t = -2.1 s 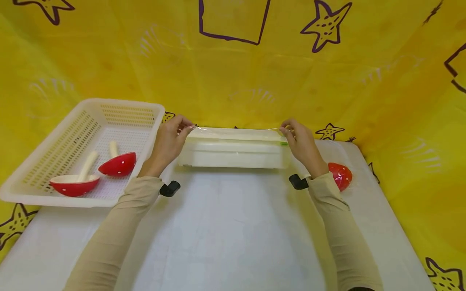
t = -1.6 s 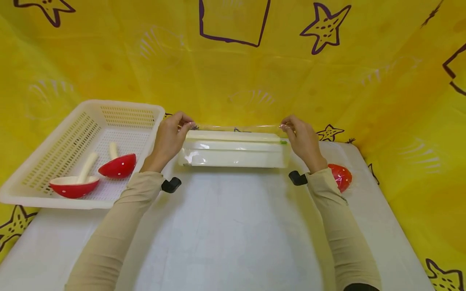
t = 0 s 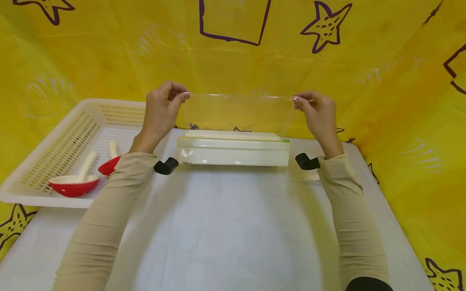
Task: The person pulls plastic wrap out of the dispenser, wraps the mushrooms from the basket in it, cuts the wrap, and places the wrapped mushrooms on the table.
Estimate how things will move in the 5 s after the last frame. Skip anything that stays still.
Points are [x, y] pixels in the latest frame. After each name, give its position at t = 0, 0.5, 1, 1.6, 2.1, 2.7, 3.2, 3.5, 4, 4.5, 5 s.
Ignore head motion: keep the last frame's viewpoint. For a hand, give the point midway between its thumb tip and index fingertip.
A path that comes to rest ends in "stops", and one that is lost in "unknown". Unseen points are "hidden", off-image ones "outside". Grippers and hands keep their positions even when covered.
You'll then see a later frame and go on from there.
clear plastic wrap sheet: [238, 124] [239, 120] [239, 117] [239, 112] [240, 109] [241, 107] [242, 111] [241, 120] [239, 144] [239, 171] [238, 195]
left hand: [183, 91] [180, 84] [180, 79] [180, 72] [178, 65] [177, 60] [174, 67] [169, 84] [159, 121] [156, 172] [153, 212]
right hand: [294, 96] [298, 90] [300, 84] [302, 78] [305, 71] [310, 67] [316, 76] [319, 92] [322, 128] [325, 175] [324, 216]

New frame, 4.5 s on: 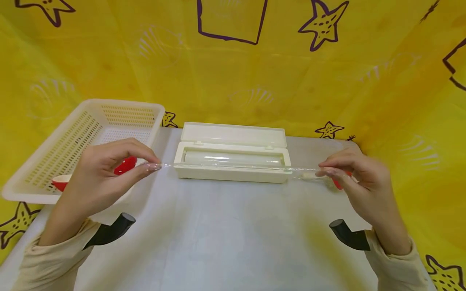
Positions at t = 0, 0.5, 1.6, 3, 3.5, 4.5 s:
clear plastic wrap sheet: [236, 167] [235, 192] [231, 217] [230, 214] stops
left hand: [155, 169] [152, 209] [163, 260] [176, 260] [168, 254] [116, 175]
right hand: [322, 171] [321, 212] [292, 252] [276, 253] [277, 253] [272, 260]

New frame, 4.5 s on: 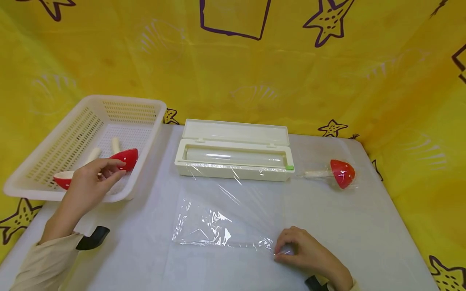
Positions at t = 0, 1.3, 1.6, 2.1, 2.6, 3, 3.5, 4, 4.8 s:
clear plastic wrap sheet: [229, 213] [229, 215] [229, 215] [229, 215] [230, 215] [231, 216] [237, 224] [237, 225] [233, 222]
red-capped toy mushroom: [122, 157] [118, 160] [114, 153] [139, 159] [193, 181] [215, 190] [236, 198] stops
left hand: [117, 172] [108, 168] [109, 162] [137, 173] [193, 195] [215, 202] [238, 209] [245, 207] [229, 212]

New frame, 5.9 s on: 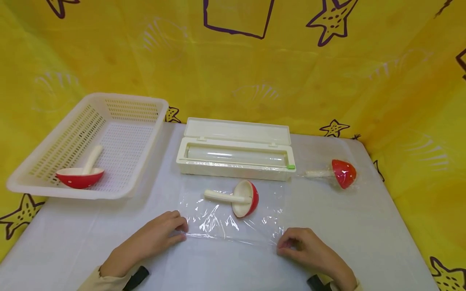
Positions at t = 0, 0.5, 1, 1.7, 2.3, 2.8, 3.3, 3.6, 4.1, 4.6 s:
clear plastic wrap sheet: [232, 213] [232, 210] [232, 201] [234, 187] stops
red-capped toy mushroom: [239, 199] [239, 199] [239, 199] [241, 191] [242, 189] [244, 189] stops
left hand: [182, 240] [184, 220] [191, 199] [200, 178] [200, 174] [201, 178] [215, 192] [214, 202] [216, 201] [219, 199]
right hand: [277, 255] [280, 243] [283, 221] [281, 189] [282, 182] [283, 180] [259, 190] [256, 195] stops

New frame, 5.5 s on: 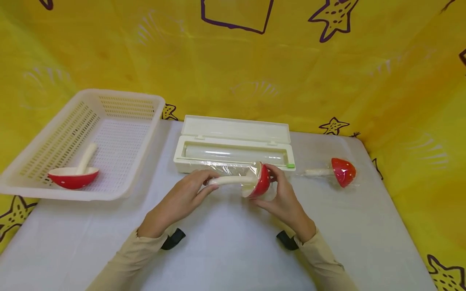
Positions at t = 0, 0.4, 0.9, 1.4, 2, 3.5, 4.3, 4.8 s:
clear plastic wrap sheet: [234, 175] [235, 165] [237, 159] [238, 150] [237, 144] [240, 131] [241, 130] [239, 157]
red-capped toy mushroom: [250, 180] [251, 167] [253, 160] [253, 149] [254, 142] [258, 129] [261, 128] [259, 156]
left hand: [216, 185] [216, 173] [215, 164] [214, 152] [216, 147] [216, 133] [214, 131] [214, 159]
right hand: [255, 185] [256, 170] [254, 163] [252, 152] [253, 143] [258, 130] [259, 129] [257, 159]

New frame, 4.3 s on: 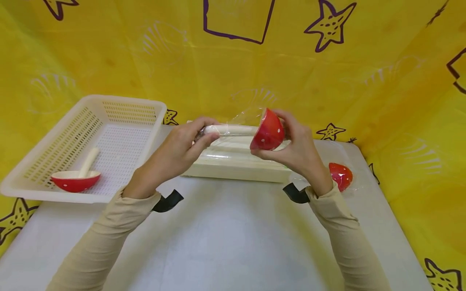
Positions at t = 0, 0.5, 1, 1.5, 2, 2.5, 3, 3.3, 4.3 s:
clear plastic wrap sheet: [241, 133] [239, 159] [235, 184] [231, 195] [232, 196] [234, 195] [239, 196] stops
red-capped toy mushroom: [260, 131] [258, 158] [253, 187] [244, 201] [242, 200] stops
left hand: [216, 134] [215, 161] [216, 191] [211, 207] [212, 205] [208, 201] [231, 201] [230, 200] [231, 185]
right hand: [259, 132] [256, 161] [252, 190] [246, 204] [248, 203] [251, 200] [252, 205] [254, 200] [284, 170]

